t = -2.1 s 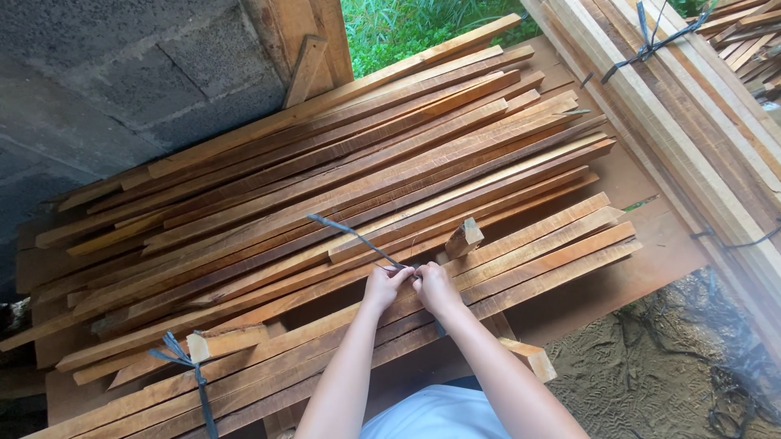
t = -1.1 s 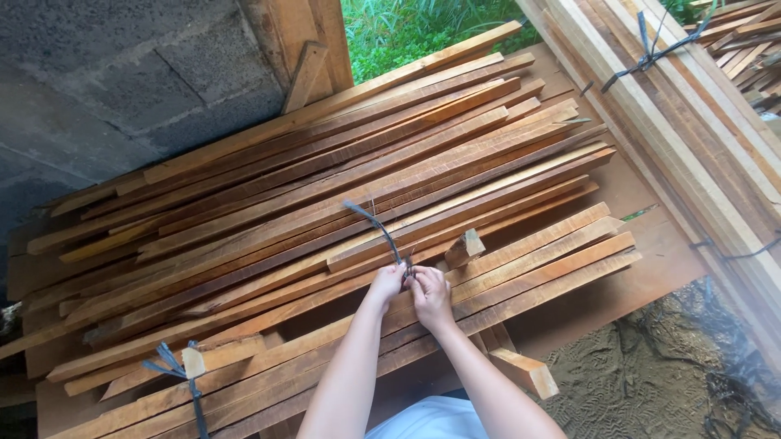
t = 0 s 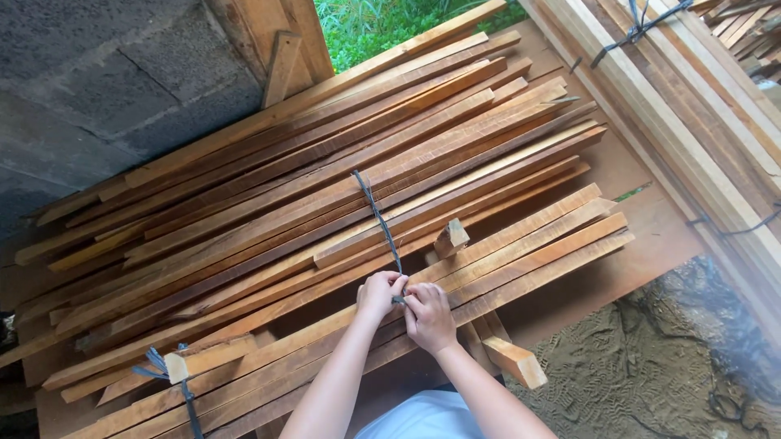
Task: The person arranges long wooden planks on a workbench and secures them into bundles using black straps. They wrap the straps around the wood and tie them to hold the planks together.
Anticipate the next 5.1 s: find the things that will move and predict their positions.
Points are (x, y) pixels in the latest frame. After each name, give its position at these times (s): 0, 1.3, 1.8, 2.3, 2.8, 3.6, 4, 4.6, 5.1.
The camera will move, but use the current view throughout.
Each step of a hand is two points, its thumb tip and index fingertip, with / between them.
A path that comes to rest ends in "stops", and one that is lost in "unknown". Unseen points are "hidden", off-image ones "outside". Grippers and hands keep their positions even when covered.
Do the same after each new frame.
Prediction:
black tying strap: (399, 287) (397, 277) (394, 264) (393, 264) (400, 270) (403, 270) (407, 271) stops
left hand: (404, 280)/(405, 282) (392, 265)/(400, 270) (395, 261)/(401, 269) (396, 261)/(400, 267) (390, 279)/(399, 276) (403, 275)/(403, 271) stops
right hand: (404, 304)/(406, 306) (402, 301)/(399, 294) (404, 275)/(394, 268) (396, 279)/(393, 278) (401, 271)/(396, 280) (401, 282)/(397, 276) (404, 277)/(400, 277) (403, 282)/(401, 290) (407, 283)/(410, 282)

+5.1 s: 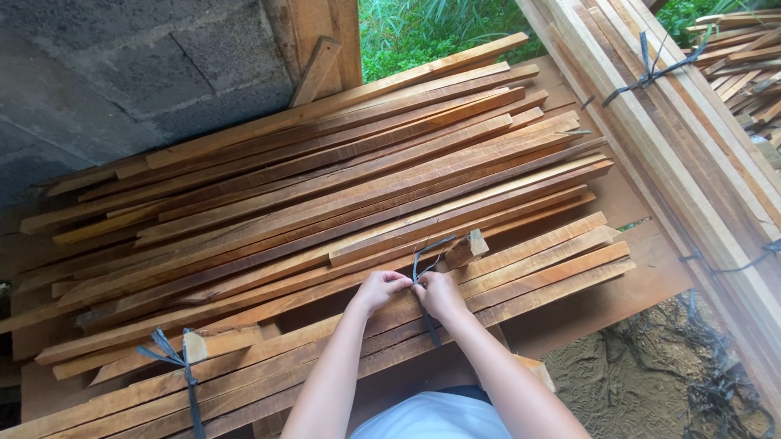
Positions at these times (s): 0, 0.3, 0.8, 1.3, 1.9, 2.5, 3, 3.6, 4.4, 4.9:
left hand: (412, 284)/(410, 280) (407, 291)/(405, 271) (410, 268)/(409, 272) (403, 263)/(401, 265) (409, 267)/(406, 271) (406, 266)/(404, 269) (405, 266)/(405, 268) (403, 266)/(402, 270) stops
right hand: (415, 287)/(417, 287) (416, 285)/(417, 287) (413, 285)/(422, 293) (418, 310)/(426, 320) (408, 309)/(414, 307) (421, 290)/(419, 291) (419, 293)/(419, 292) (425, 289)/(423, 287) (427, 294)/(434, 289) (424, 309)/(425, 301)

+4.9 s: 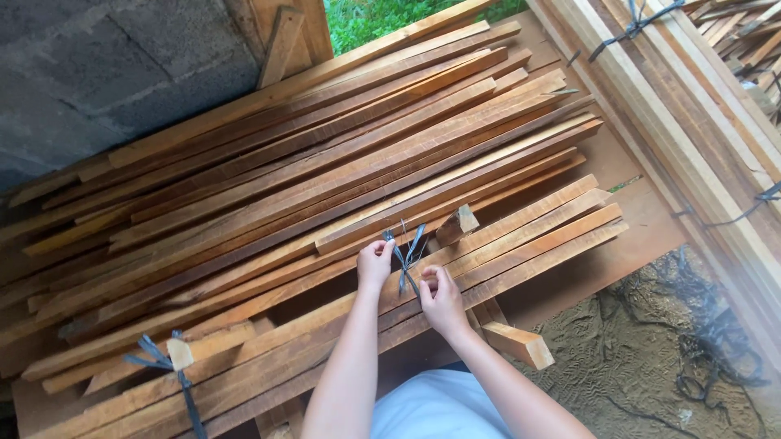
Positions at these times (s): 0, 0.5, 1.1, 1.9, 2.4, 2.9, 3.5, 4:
left hand: (392, 242)/(392, 246) (376, 282)/(373, 291) (398, 358)/(374, 302) (381, 356)/(379, 307) (375, 364)/(355, 318) (361, 357)/(352, 316) stops
right hand: (421, 285)/(422, 277) (397, 308)/(406, 282) (410, 355)/(398, 290) (425, 339)/(401, 295) (426, 333)/(399, 292) (396, 329)/(399, 276) (344, 260)/(376, 249) (335, 317)/(354, 293)

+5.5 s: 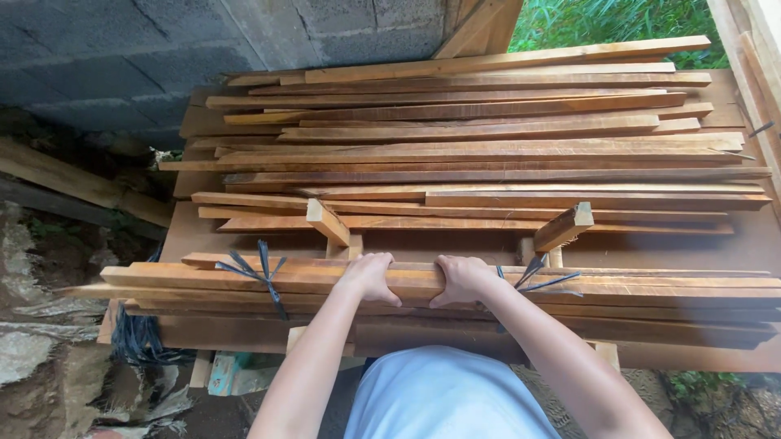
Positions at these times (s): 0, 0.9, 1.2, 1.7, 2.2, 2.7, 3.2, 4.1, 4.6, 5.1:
bundle of wooden planks: (415, 293) (428, 322) (428, 324) (431, 320) (422, 318) (417, 315) (419, 311) (388, 314) (380, 309) (370, 291)
black tying strap: (519, 287) (540, 337) (548, 335) (547, 331) (541, 327) (540, 323) (495, 322) (467, 315) (431, 279) hidden
left hand: (394, 308)/(389, 268) (397, 334)/(395, 300) (397, 339)/(394, 304) (425, 338)/(405, 303) (420, 334)/(411, 299) (387, 324)/(391, 336) (383, 283)/(398, 305) (367, 360)/(378, 349) (247, 296)/(266, 302) (258, 293)/(270, 296)
right hand: (435, 309)/(442, 268) (456, 344)/(460, 302) (456, 346)/(461, 305) (455, 341)/(461, 303) (451, 337)/(460, 304) (426, 325)/(456, 298) (423, 311)/(446, 294) (393, 294)/(402, 281) (232, 296)/(270, 291) (237, 281)/(269, 275)

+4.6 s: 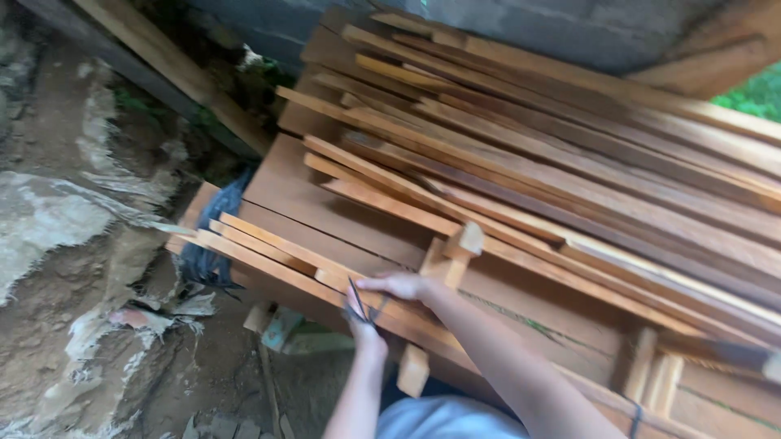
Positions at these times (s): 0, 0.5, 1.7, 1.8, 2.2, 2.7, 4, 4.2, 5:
bundle of wooden planks: (476, 357) (466, 329) (498, 345) (495, 360) (496, 369) (503, 382) (508, 367) (507, 361) (499, 327)
black tying strap: (635, 421) hidden (649, 407) (649, 423) (607, 438) outside (616, 434) (622, 429) (618, 402)
left hand: (348, 286)/(352, 290) (350, 280)/(352, 281) (373, 286)/(366, 269) (471, 309)/(468, 286) (586, 407)/(558, 406) (576, 413)/(574, 407) (515, 342)/(495, 359) (506, 335)/(489, 358) (480, 336)/(477, 329)
right hand: (345, 291)/(365, 285) (342, 266)/(361, 261) (471, 303)/(473, 289) (511, 326)/(513, 310) (573, 365)/(575, 370) (575, 385)/(558, 383) (538, 355)/(536, 363) (542, 352)/(543, 357) (532, 345)/(568, 324)

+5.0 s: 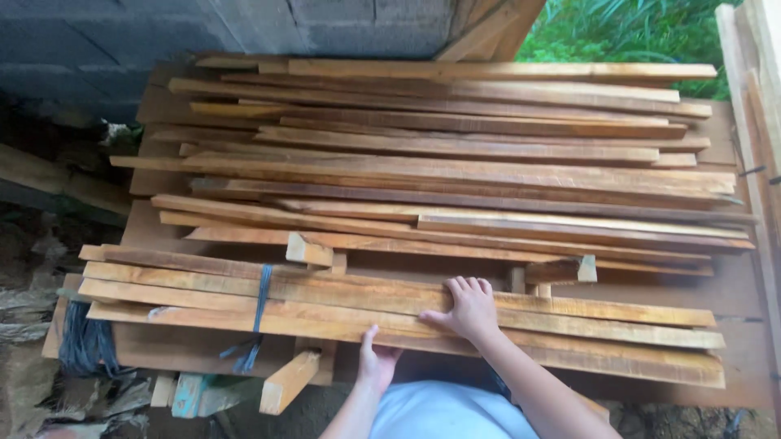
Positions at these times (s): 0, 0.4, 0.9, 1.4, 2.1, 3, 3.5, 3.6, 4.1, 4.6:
bundle of wooden planks: (390, 313) (407, 321) (411, 327) (418, 314) (416, 316) (411, 317) (408, 317) stops
black tying strap: (500, 341) (496, 330) (491, 339) (491, 322) (489, 329) (488, 325) (489, 294) (489, 292) (490, 320) (488, 322)
left hand: (374, 328)/(380, 321) (414, 358)/(419, 378) (494, 316)/(459, 300) (494, 317)/(461, 294) (497, 296)/(458, 298) (479, 296)/(462, 273) (466, 354)/(463, 296) (461, 351)/(463, 293) stops
right hand: (417, 319)/(448, 287) (482, 363)/(475, 386) (548, 356)/(520, 350) (547, 334)/(520, 332) (543, 338)/(520, 339) (487, 358)/(483, 383) (473, 300)/(500, 289) (473, 297)/(497, 284) (552, 328)/(513, 345) (550, 319)/(516, 329)

